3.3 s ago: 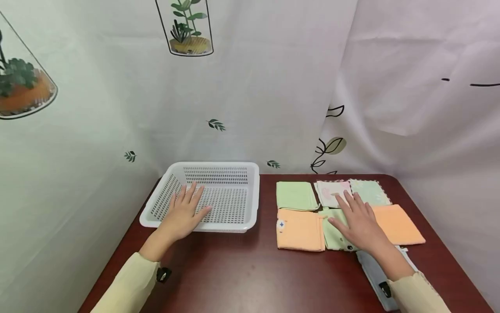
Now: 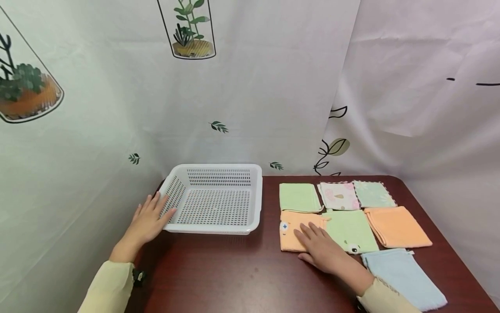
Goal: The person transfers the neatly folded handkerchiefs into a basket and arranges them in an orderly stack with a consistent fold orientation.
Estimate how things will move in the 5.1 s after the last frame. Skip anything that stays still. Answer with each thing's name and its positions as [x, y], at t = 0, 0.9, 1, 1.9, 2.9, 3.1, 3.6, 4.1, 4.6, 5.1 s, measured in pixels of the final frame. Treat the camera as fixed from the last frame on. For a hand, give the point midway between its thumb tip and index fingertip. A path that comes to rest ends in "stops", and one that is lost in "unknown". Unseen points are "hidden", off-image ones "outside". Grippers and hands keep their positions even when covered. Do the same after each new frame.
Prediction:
folded orange handkerchief with small patch: [302, 230] [300, 227] [300, 226] [299, 225] [314, 211] [315, 207] [310, 198] [298, 191] [289, 186] [280, 182]
right hand: [295, 245] [304, 238] [306, 234] [312, 215] [319, 199] [321, 195] [315, 187] [303, 180] [294, 176] [286, 170]

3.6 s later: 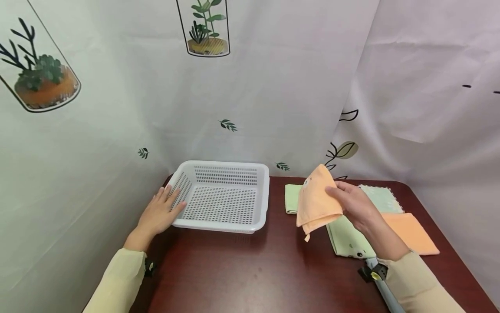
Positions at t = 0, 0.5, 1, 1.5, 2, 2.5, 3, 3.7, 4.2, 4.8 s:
folded orange handkerchief with small patch: [318, 200] [306, 192] [297, 186] [288, 183] [278, 178] [267, 177] [258, 177] [248, 179] [241, 181] [235, 184]
right hand: [323, 189] [311, 182] [302, 177] [294, 171] [282, 168] [271, 165] [262, 165] [251, 168] [245, 170] [238, 173]

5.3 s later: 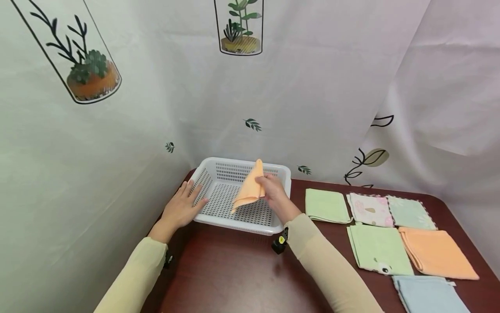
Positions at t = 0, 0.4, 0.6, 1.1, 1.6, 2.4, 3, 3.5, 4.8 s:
folded orange handkerchief with small patch: [250, 188] [245, 190] [243, 191] [242, 197] [248, 201] stops
right hand: [252, 177] [246, 180] [243, 182] [243, 189] [255, 188] [266, 172] [278, 172] [288, 173] [310, 183]

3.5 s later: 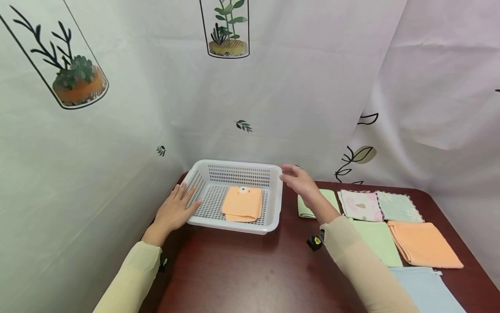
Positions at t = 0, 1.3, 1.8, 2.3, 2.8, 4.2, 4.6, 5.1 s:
right hand: [279, 172] [300, 182] [308, 186] [314, 191] [313, 197] [309, 208] [306, 212] [305, 214]

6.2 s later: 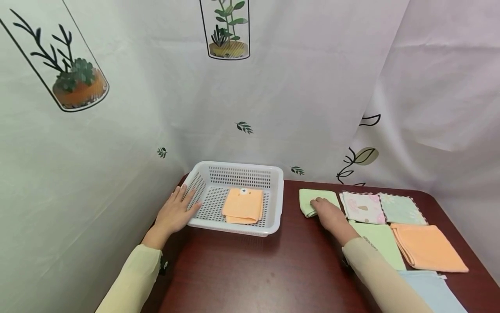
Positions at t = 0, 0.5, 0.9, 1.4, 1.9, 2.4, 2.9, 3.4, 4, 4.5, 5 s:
folded plain light green handkerchief: [319, 201] [319, 201] [319, 198] [318, 198] [312, 196] [314, 191] [318, 194] [315, 190] [311, 188] [299, 186] [290, 183]
right hand: [314, 209] [319, 209] [318, 208] [319, 205] [321, 197] [325, 192] [332, 190] [329, 185] [319, 182] [307, 179] [297, 177]

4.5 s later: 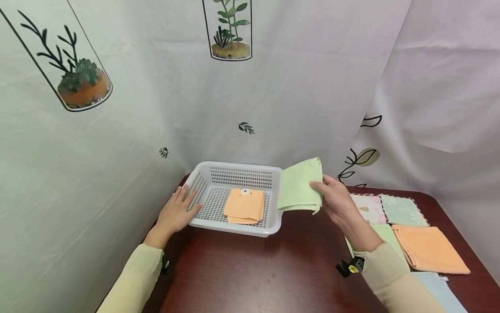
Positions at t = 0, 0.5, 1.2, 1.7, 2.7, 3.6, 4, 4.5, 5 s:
folded plain light green handkerchief: [301, 186] [291, 184] [281, 184] [273, 183] [259, 187] [250, 190] [244, 189] [239, 190] [236, 192]
right hand: [308, 180] [299, 177] [288, 176] [280, 177] [264, 182] [253, 183] [248, 183] [242, 184] [238, 186]

